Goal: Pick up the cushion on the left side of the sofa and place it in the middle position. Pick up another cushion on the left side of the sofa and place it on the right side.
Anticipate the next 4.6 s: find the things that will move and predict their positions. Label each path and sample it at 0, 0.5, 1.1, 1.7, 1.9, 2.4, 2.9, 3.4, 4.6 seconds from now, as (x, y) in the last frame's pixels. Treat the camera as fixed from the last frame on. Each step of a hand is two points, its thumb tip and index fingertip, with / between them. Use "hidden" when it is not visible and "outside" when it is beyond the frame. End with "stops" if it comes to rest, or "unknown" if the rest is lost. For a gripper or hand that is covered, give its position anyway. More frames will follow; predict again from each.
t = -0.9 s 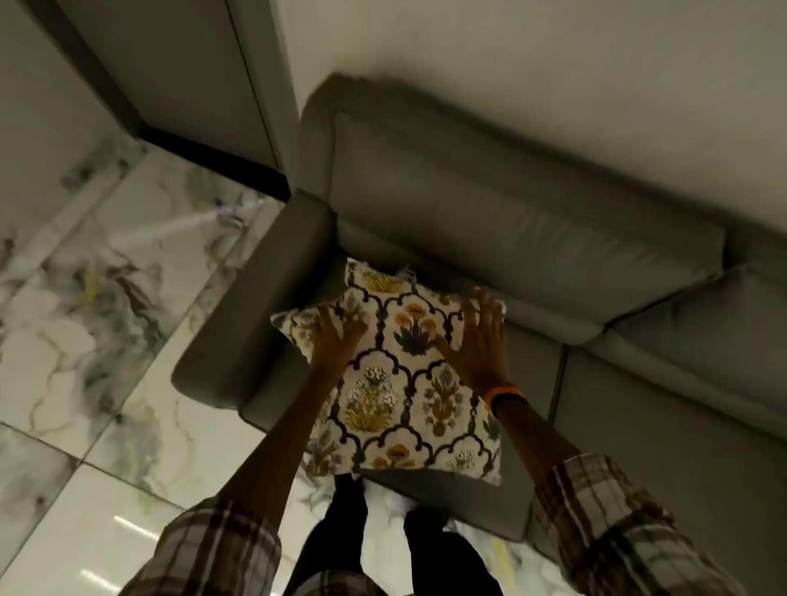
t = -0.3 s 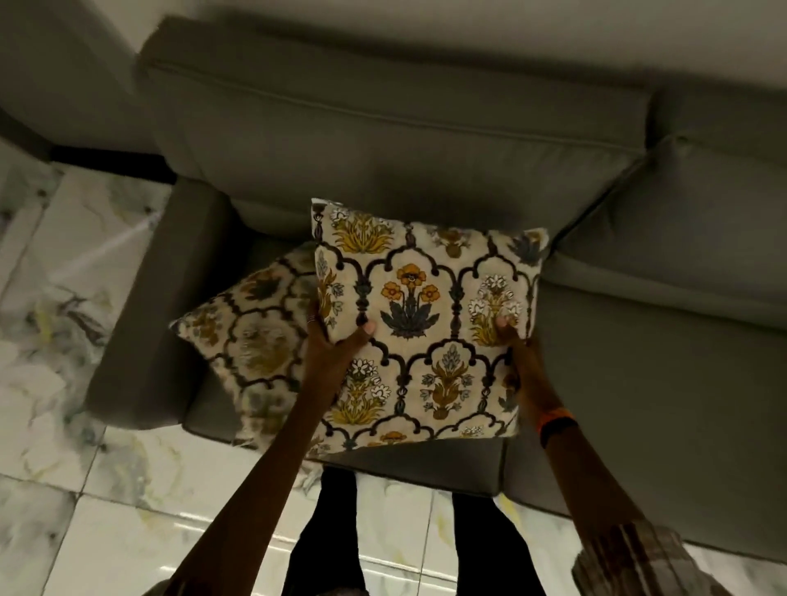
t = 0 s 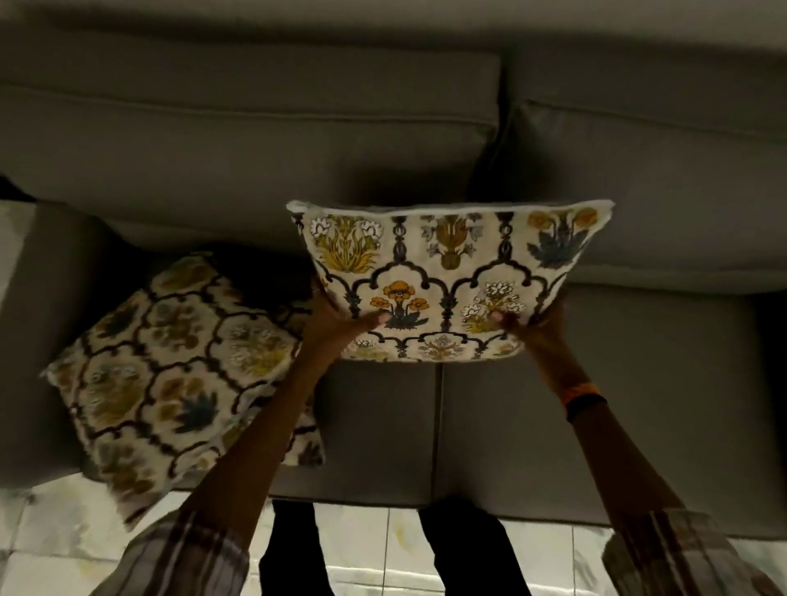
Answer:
floral patterned cushion: (172, 375) (172, 375) (221, 361) (225, 328) (278, 272) (607, 255) (712, 306) (714, 326) (714, 326)
floral patterned cushion: (289, 412) (289, 412) (289, 412) (289, 412) (289, 412) (289, 412) (289, 412) (289, 412) (165, 300)
left hand: (390, 320)/(346, 272) (411, 312)/(372, 263) (165, 362)/(118, 361) (53, 376)/(26, 382) (114, 378)/(82, 358) (656, 327)/(591, 259) outside/(726, 289) (700, 359)/(648, 308) (110, 317)/(74, 309)
right hand: (495, 323)/(522, 282) (497, 311)/(524, 273) (257, 324)/(270, 310) (199, 307)/(214, 280) (293, 288)/(335, 253) outside outside (752, 370)/(739, 370) (182, 332)/(243, 314)

